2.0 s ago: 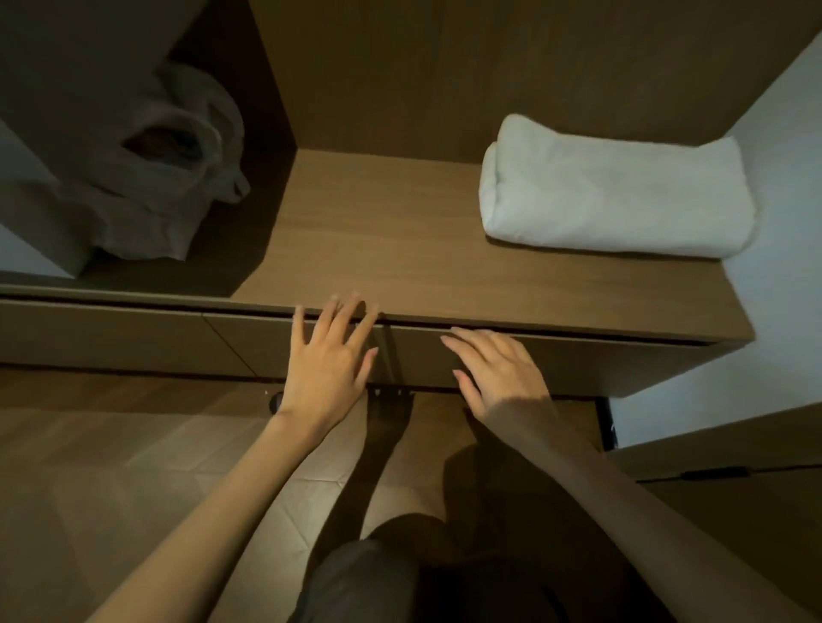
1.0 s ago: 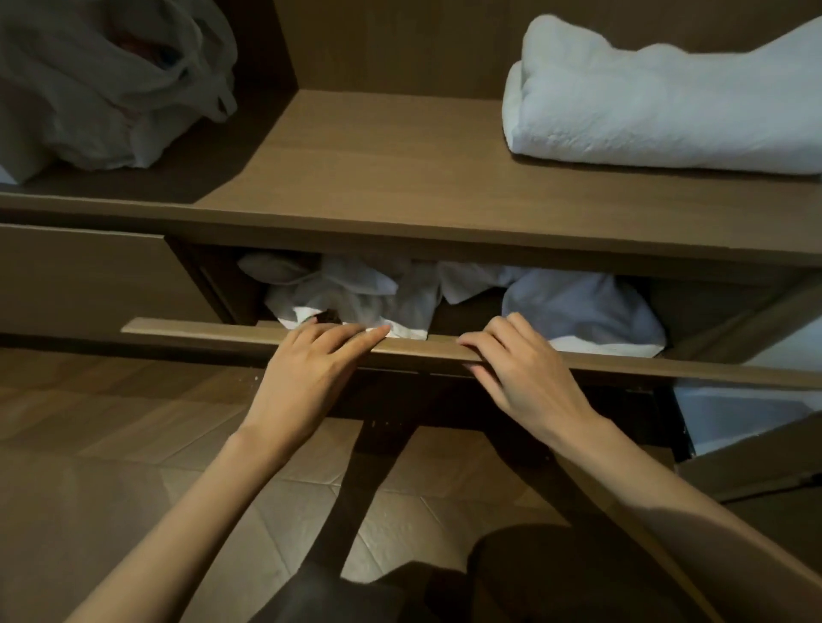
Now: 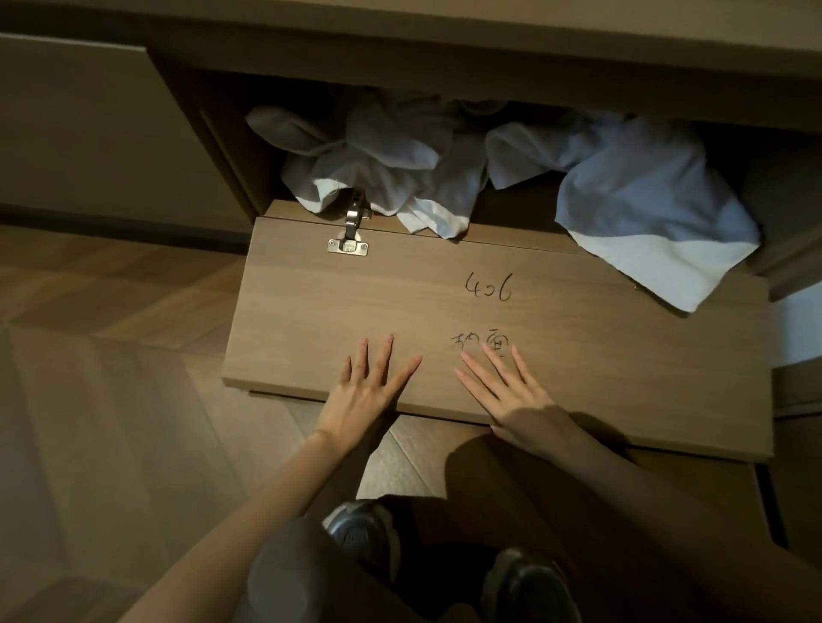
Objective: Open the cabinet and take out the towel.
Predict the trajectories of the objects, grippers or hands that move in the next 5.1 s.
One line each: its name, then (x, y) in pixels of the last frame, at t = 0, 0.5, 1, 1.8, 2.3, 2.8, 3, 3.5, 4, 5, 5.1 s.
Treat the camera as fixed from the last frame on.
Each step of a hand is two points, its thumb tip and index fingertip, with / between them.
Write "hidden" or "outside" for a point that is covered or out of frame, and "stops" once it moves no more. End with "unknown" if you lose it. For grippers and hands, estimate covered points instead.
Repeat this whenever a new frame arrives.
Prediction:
white hand towel: (417, 161) (417, 161) (407, 169) (480, 129) (633, 127) (559, 187) (526, 180) (626, 206) (595, 247) (783, 137) (735, 158)
crumpled white towel with label: (334, 161) (334, 161) (334, 161) (334, 161) (334, 161) (334, 161) (334, 161) (334, 161) (334, 161) (385, 220) (386, 220)
left hand: (357, 421)/(407, 354) (403, 290)/(387, 245) (405, 291)/(385, 242) (453, 191)/(436, 112) (543, 169)/(543, 109) (532, 123)/(539, 98) (527, 124)/(535, 96) (575, 170)/(581, 131) (576, 163)/(552, 179) (544, 204)/(547, 122) (509, 191)/(543, 145)
right hand: (502, 436)/(463, 368) (463, 254)/(453, 227) (412, 171)/(418, 153) (526, 163)/(514, 147) (780, 114)/(788, 81) (565, 159)/(611, 65) (530, 157)/(554, 75) (690, 189)/(686, 172) (577, 208)/(623, 112) outside outside

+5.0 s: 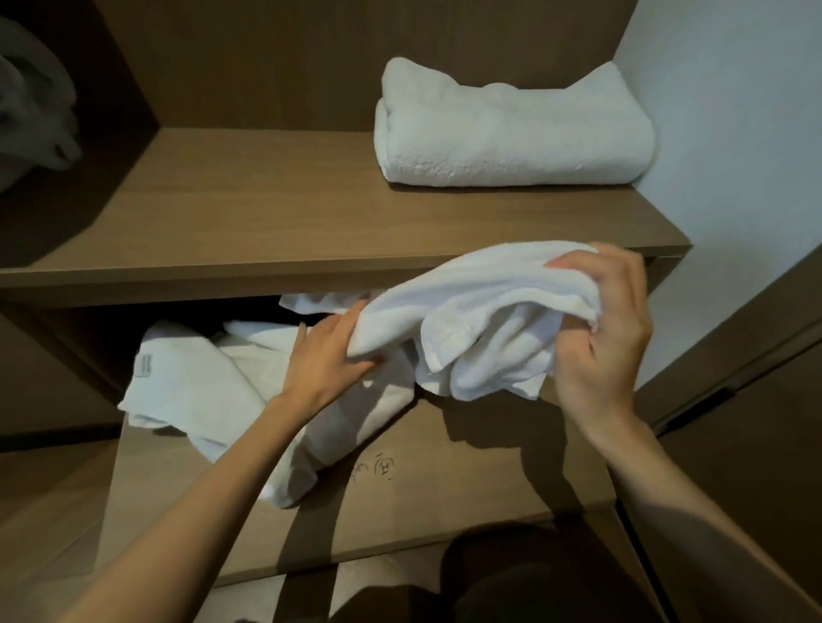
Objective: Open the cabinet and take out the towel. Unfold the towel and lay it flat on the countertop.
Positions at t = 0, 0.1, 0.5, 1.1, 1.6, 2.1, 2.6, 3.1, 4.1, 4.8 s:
white hand towel: (488, 315) (470, 327) (385, 333) (391, 380) (445, 340) (420, 367) (425, 265) hidden hidden hidden
crumpled white towel with label: (250, 398) (251, 398) (291, 464) (281, 467) (243, 392) (230, 371) (151, 346) stops
left hand: (381, 356)/(368, 297) (353, 350)/(370, 312) (358, 326)/(375, 285) (340, 569)/(356, 456) (316, 385)/(333, 335) (317, 355)/(317, 339) (395, 296)/(343, 222) unknown
right hand: (574, 318)/(553, 266) (549, 323)/(527, 278) (399, 375)/(403, 291) (426, 375)/(407, 344) (489, 327)/(479, 307) (437, 351)/(432, 317) (442, 225)/(409, 163) unknown

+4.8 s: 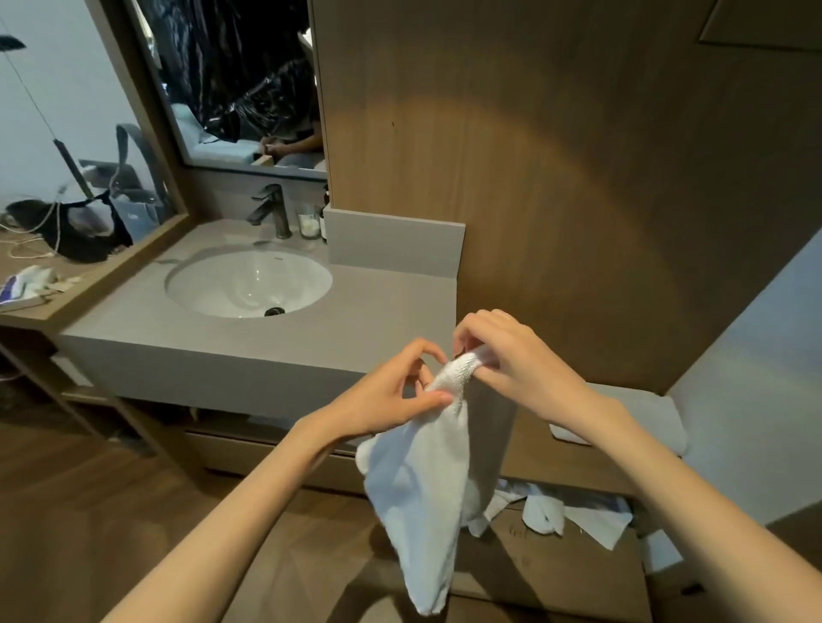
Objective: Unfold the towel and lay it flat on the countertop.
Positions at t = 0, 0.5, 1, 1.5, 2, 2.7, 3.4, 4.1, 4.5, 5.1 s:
white hand towel: (430, 469) (389, 375) (356, 282) (353, 326) (363, 347) (359, 336) (358, 343) (356, 331) (360, 341) (343, 292)
left hand: (452, 396)/(450, 366) (338, 298)/(338, 303) (299, 200)/(293, 203) (350, 272)/(350, 266) (365, 306)/(367, 300) (369, 307)/(369, 300) (361, 308)/(359, 303) (352, 307)/(351, 301) (354, 313)/(350, 305) (339, 264)/(336, 260)
right hand: (469, 361)/(460, 355) (427, 316)/(448, 308) (420, 209)/(426, 219) (367, 275)/(362, 268) (424, 319)/(426, 311) (385, 324)/(387, 330) (409, 310)/(412, 310) (404, 314)/(400, 309) (421, 329)/(441, 332) (401, 242)/(401, 248)

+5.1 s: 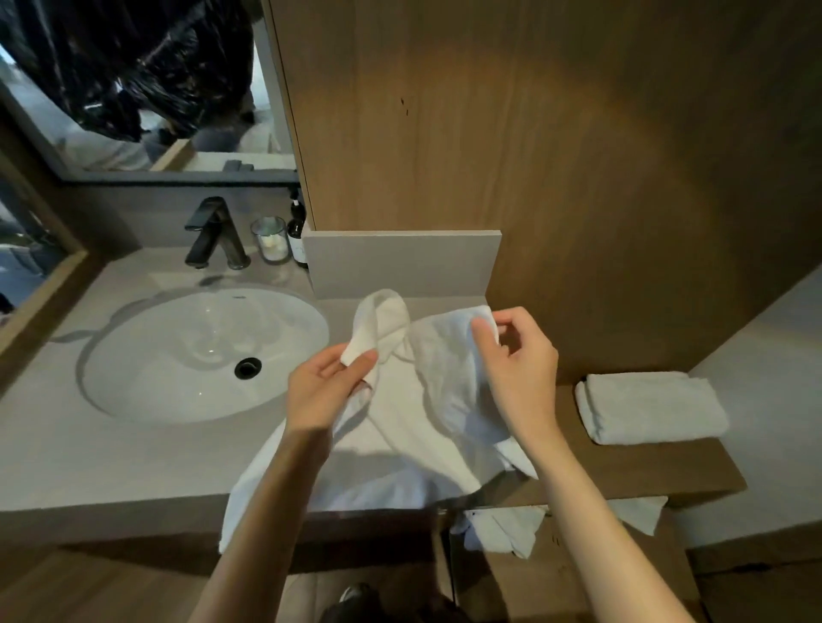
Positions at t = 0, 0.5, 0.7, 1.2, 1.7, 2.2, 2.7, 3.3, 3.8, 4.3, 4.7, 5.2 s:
white hand towel: (398, 411) (423, 547) outside outside outside outside outside outside outside outside outside outside
left hand: (375, 356)/(370, 350) (424, 438)/(419, 404) (412, 520)/(413, 494) outside outside outside outside outside outside outside outside outside/(228, 588)
right hand: (480, 317)/(479, 325) (441, 420)/(441, 405) (425, 510)/(424, 481) outside outside outside outside outside outside outside outside (682, 579)/(668, 562)

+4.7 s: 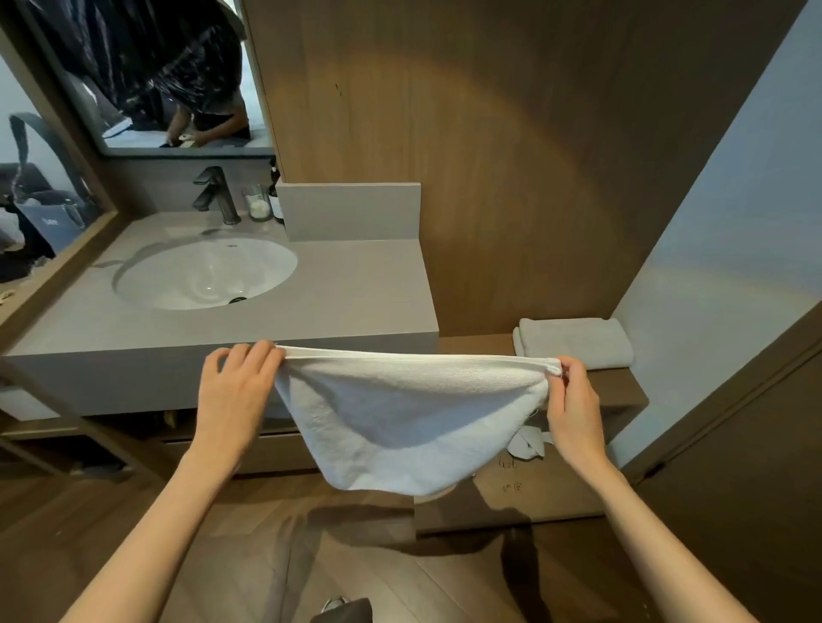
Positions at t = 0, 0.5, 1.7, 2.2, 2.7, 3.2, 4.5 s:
white hand towel: (411, 417) (345, 388) (340, 296) (353, 299) (354, 295) (347, 298) (342, 295)
left hand: (248, 385)/(266, 358) (206, 345)/(219, 321) (264, 241)/(275, 233) (288, 233)/(292, 234) (341, 256)/(342, 250) (353, 294)/(356, 278) (349, 290)/(356, 282)
right hand: (553, 372)/(547, 363) (473, 321)/(469, 317) (428, 231)/(428, 228) (424, 245)/(427, 245) (420, 252)/(419, 240) (419, 312)/(431, 306) (388, 305)/(401, 304)

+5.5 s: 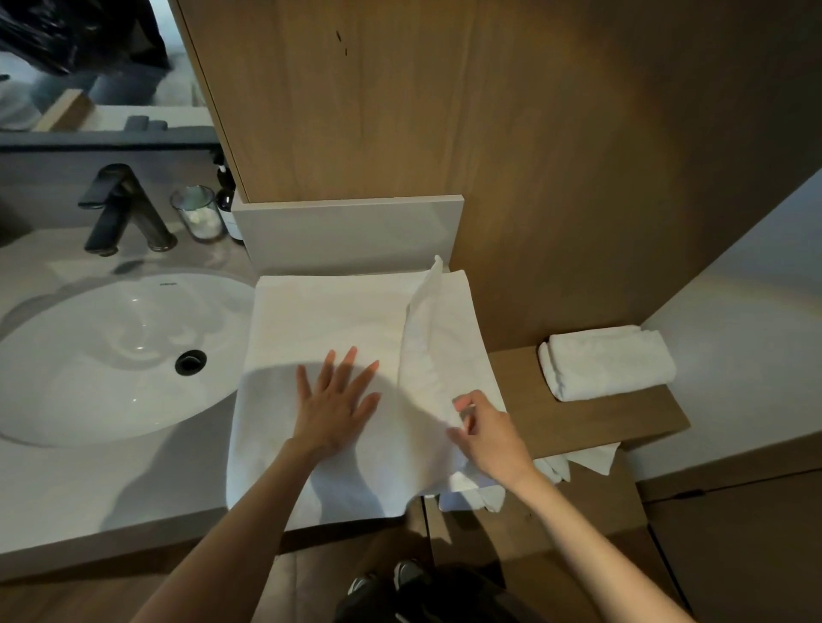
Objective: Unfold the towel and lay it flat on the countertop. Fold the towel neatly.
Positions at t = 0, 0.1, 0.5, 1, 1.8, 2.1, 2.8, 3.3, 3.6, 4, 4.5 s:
left hand: (376, 392)/(373, 358) (374, 392)/(373, 358) (374, 393)/(373, 359) (342, 409)/(339, 374) (345, 346)/(337, 320) (339, 352)/(337, 324) (365, 313)/(358, 290) (308, 325)/(288, 303) (358, 375)/(343, 347) (343, 435)/(336, 403) (303, 452)/(298, 430)
right hand: (449, 427)/(454, 406) (491, 434)/(495, 408) (505, 452)/(502, 419) (379, 412)/(374, 380) (365, 380)/(362, 340) (400, 338)/(394, 318) (372, 317)/(372, 304) (427, 303)/(430, 282) (391, 372)/(384, 349) (427, 416)/(418, 383) (468, 421)/(462, 390)

